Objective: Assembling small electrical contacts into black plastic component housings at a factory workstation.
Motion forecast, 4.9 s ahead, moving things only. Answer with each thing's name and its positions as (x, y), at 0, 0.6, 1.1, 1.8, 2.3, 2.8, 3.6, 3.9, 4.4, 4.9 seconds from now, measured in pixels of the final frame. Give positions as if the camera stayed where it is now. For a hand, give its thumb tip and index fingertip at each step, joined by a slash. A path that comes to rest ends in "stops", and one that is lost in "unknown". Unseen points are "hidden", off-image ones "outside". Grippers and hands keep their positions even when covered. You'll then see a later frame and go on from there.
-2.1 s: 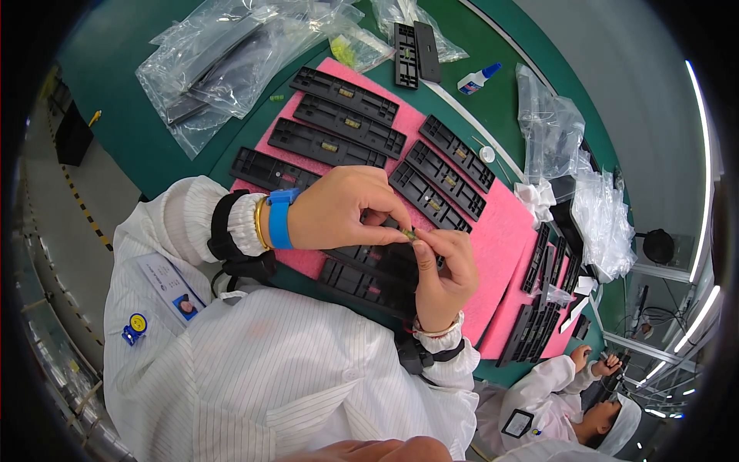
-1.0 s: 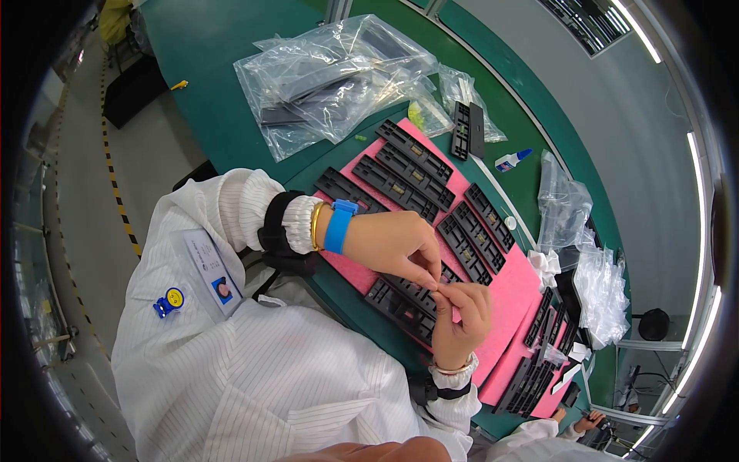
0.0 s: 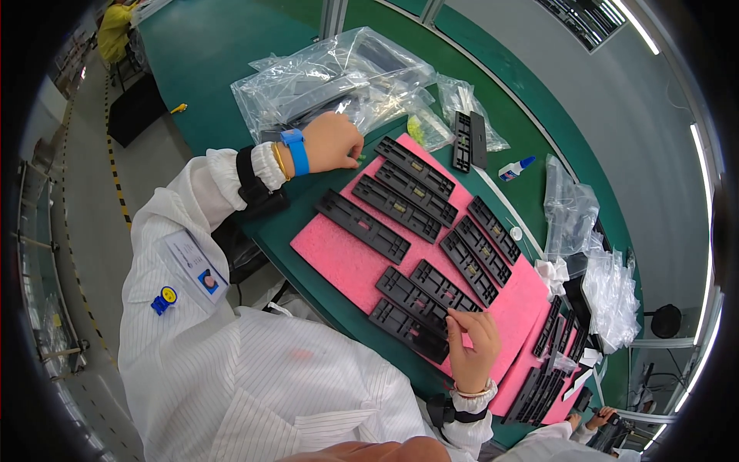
bunch of small yellow vials: hidden hidden hidden hidden hidden hidden hidden hidden (493, 175) (519, 296)
left hand: (355, 163)/(350, 154) (385, 120)/(431, 91) (402, 127)/(434, 115) (409, 136)/(421, 119) (403, 135)/(422, 116) (402, 135)/(421, 123) (403, 136)/(423, 123) (401, 136)/(421, 123) (400, 136)/(423, 120) (393, 120)/(429, 101)
right hand: (451, 320)/(455, 314) (464, 330)/(467, 323) (492, 299)/(494, 288) (437, 138)/(436, 129) (408, 142)/(417, 134) (417, 134)/(417, 131) (428, 135)/(431, 127) (427, 137)/(429, 129) (497, 183)/(497, 175) (515, 305)/(521, 295)

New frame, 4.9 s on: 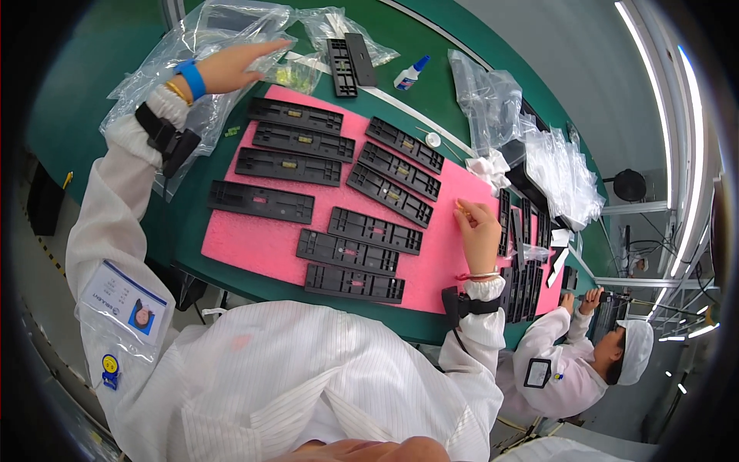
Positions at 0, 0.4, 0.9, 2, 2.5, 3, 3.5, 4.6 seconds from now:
small yellow-green vial: hidden hidden hidden hidden (449, 215) (396, 227) (395, 229) (409, 228)
left hand: (259, 77)/(290, 41) (287, 257)/(332, 220) (352, 273)/(376, 266) (361, 264)/(390, 249) (380, 253)/(411, 212) (382, 238)/(387, 221) (379, 236)/(382, 224) (368, 233)/(382, 214)
right hand: (460, 213)/(463, 201) (458, 224)/(466, 203) (469, 222)/(473, 208) (485, 214)/(483, 206) (457, 215)/(446, 201) (403, 232)/(404, 221) (400, 235)/(402, 222) (411, 233)/(415, 223)

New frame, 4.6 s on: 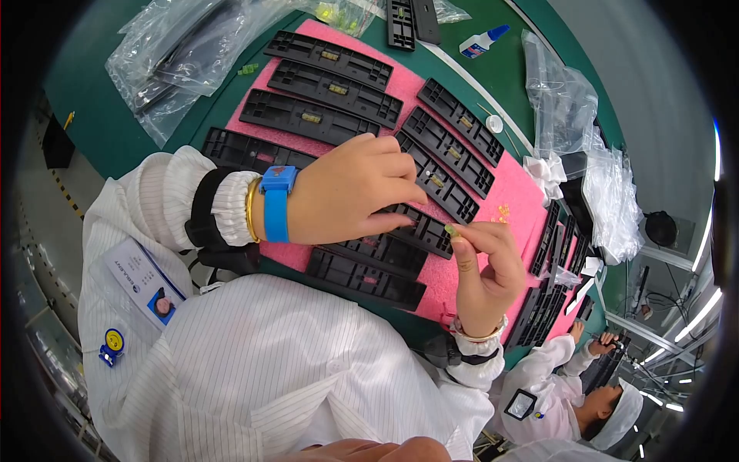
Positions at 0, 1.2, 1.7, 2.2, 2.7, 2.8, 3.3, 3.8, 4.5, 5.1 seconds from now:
small yellow-green vial: (451, 231) (406, 238) (405, 238) (406, 238) (409, 237) (409, 237) (409, 236) (410, 234) hidden hidden
left hand: (398, 224)/(421, 205) (376, 248)/(407, 223) (378, 248)/(408, 223) (375, 250)/(410, 223) (378, 247)/(408, 224) (381, 246)/(408, 227) (390, 245)/(399, 233) (389, 238)/(399, 229) (394, 242)/(399, 231) (397, 244)/(403, 234)
right hand: (452, 239)/(460, 227) (414, 251)/(421, 237) (412, 251)/(418, 238) (415, 249)/(420, 238) (414, 249)/(418, 236) (415, 249)/(419, 235) (413, 249)/(425, 242) (419, 243)/(423, 235) (419, 241)/(427, 250) (419, 242)/(425, 250)

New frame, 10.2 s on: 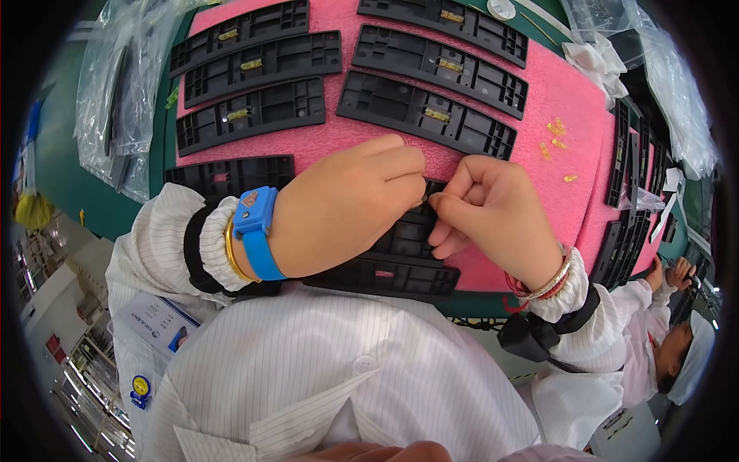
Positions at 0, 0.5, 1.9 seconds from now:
right hand: (439, 202)/(449, 209) (439, 203)/(449, 210) (461, 193)/(471, 204)

